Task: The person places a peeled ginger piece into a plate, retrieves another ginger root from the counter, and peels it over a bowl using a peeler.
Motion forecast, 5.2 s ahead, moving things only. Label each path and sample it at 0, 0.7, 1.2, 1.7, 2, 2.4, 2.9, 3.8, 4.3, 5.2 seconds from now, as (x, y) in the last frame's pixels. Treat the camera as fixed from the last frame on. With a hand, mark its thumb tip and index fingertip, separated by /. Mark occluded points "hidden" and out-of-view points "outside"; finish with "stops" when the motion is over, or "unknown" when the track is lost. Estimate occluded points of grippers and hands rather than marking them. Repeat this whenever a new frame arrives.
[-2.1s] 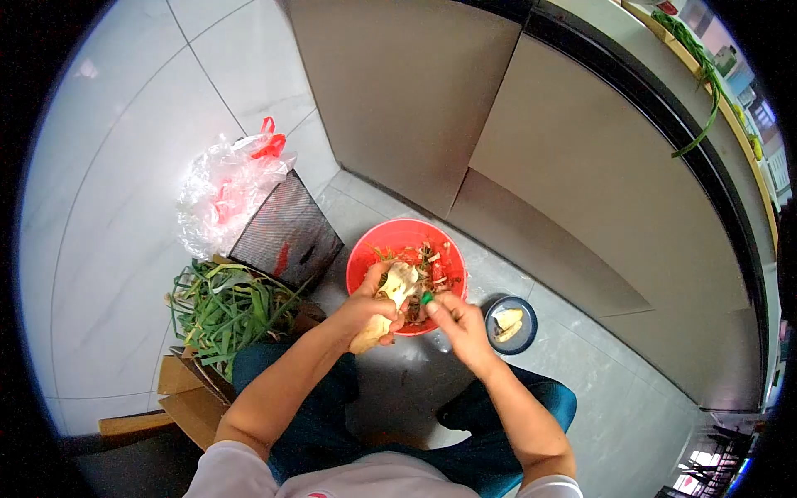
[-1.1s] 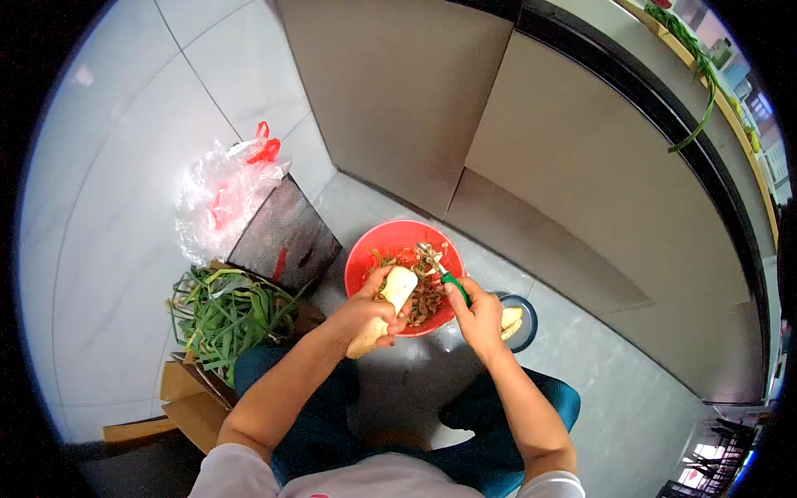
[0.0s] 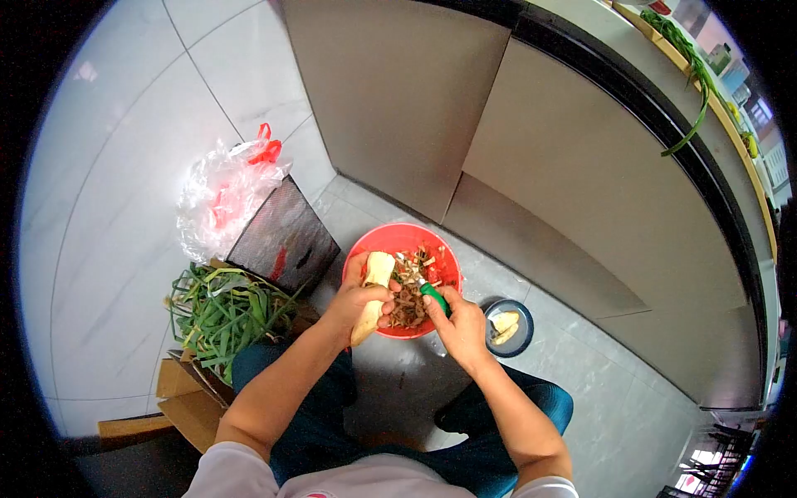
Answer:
large peeled ginger root: (372, 296) (388, 298) (382, 304) (382, 301) (382, 300) (388, 309) (392, 309) (388, 301) stops
green-handled peeler: (428, 291) (429, 294) (412, 300) (405, 304) (405, 306) (408, 318) (410, 322) (406, 316) stops
left hand: (389, 296)/(379, 252) (412, 296)/(404, 274) (409, 303)/(400, 290) (408, 307)/(404, 294) (407, 308)/(405, 293) (408, 327)/(409, 303) (410, 330)/(415, 298) (405, 319)/(407, 298) stops
right hand: (428, 300)/(437, 295) (433, 297)/(421, 294) (416, 295)/(415, 293) (412, 295)/(418, 295) (414, 292)/(422, 284) (420, 292)/(428, 270) (422, 294)/(430, 287) (421, 284)/(423, 270) (435, 270)/(437, 264) (414, 292)/(420, 266)

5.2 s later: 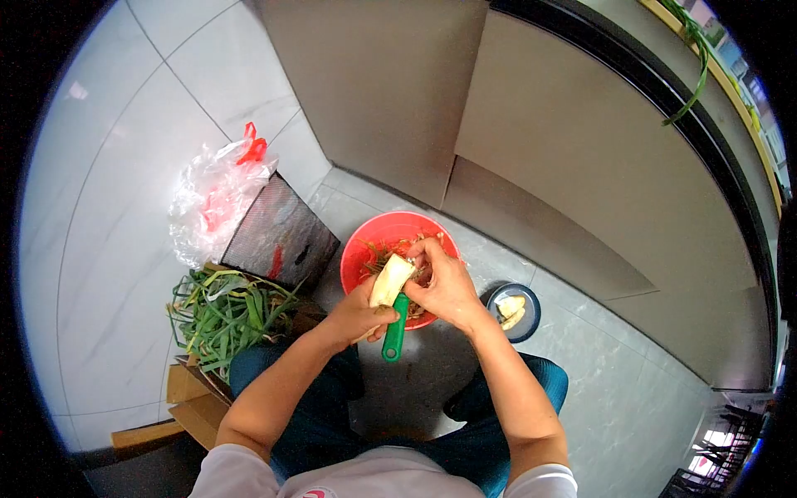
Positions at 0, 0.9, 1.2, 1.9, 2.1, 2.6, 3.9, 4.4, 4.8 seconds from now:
large peeled ginger root: (384, 295) (388, 299) (385, 297) (370, 283) (370, 281) (372, 281) (371, 279) (391, 279) (393, 281)
green-handled peeler: (400, 310) (402, 317) (403, 315) (392, 297) (393, 295) (396, 295) (396, 290) (412, 295) (443, 288)
left hand: (399, 315)/(402, 283) (401, 323)/(407, 289) (400, 320)/(406, 287) (388, 301)/(392, 283) (389, 297)/(394, 276) (390, 295)/(398, 276) (390, 291)/(400, 278) (409, 292)/(408, 268) (401, 283)/(415, 269)
right hand: (409, 283)/(414, 256) (413, 286)/(418, 271) (419, 277)/(421, 267) (422, 292)/(428, 271) (413, 275)/(418, 260) (413, 287)/(415, 258) (403, 271)/(401, 274) (413, 283)/(410, 274) (440, 277)/(432, 267)

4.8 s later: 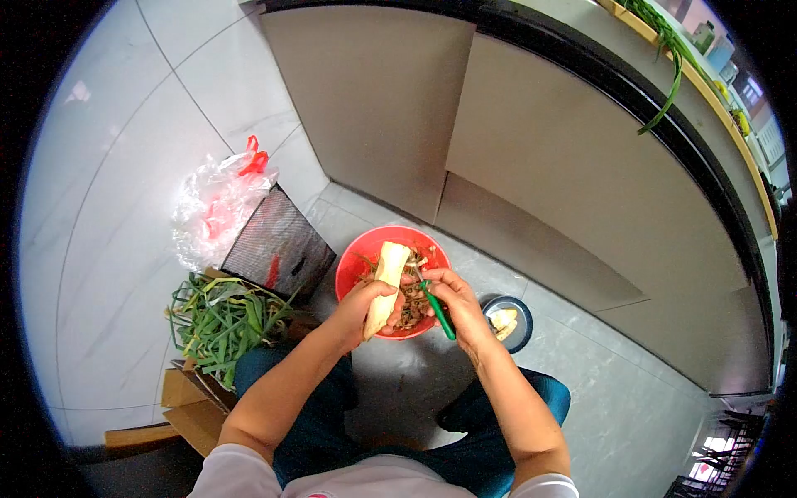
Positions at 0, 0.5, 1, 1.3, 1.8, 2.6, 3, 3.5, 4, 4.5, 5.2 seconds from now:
large peeled ginger root: (385, 289) (381, 280) (389, 299) (384, 302) (374, 299) (370, 299) (373, 298) (377, 288) (375, 294) stops
green-handled peeler: (432, 296) (426, 283) (440, 275) (434, 279) (402, 304) (411, 297) (424, 277) (423, 272) (408, 292) (402, 298) (403, 298)
left hand: (392, 291)/(406, 278) (373, 301)/(388, 248) (386, 305)/(411, 268) (383, 310)/(408, 270) (378, 309)/(393, 261) (370, 293)/(396, 287) (374, 306)/(396, 273) (387, 309)/(377, 263) (389, 309)/(386, 276) (386, 313)/(383, 276) (379, 316)/(377, 282)
right hand: (429, 286)/(422, 277) (420, 293)/(421, 270) (425, 277)/(425, 265) (419, 279)/(418, 265) (403, 310)/(408, 299) (408, 302)/(414, 291) (422, 277)/(416, 289) (425, 276)/(418, 286) (412, 302)/(420, 301) (407, 307)/(416, 309) (410, 307)/(419, 307)

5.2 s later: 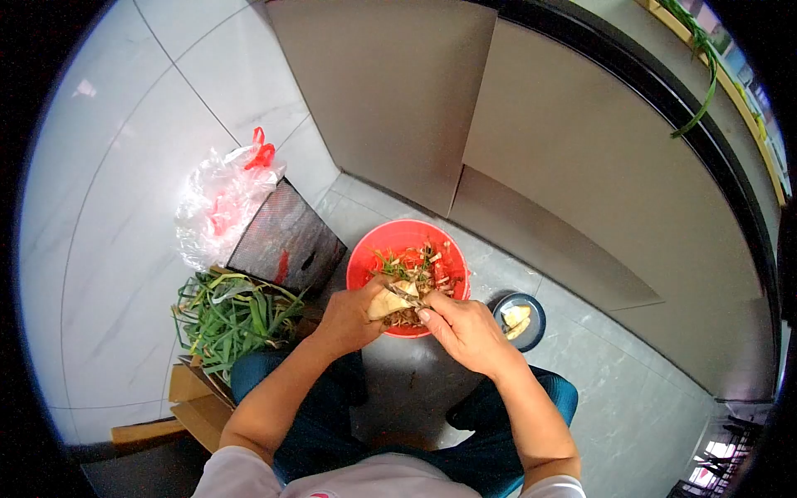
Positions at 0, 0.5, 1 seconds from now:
green-handled peeler: (417, 303) (429, 298) (436, 286)
right hand: (424, 313)/(434, 312) (432, 307)/(434, 311) (436, 296)/(439, 298)

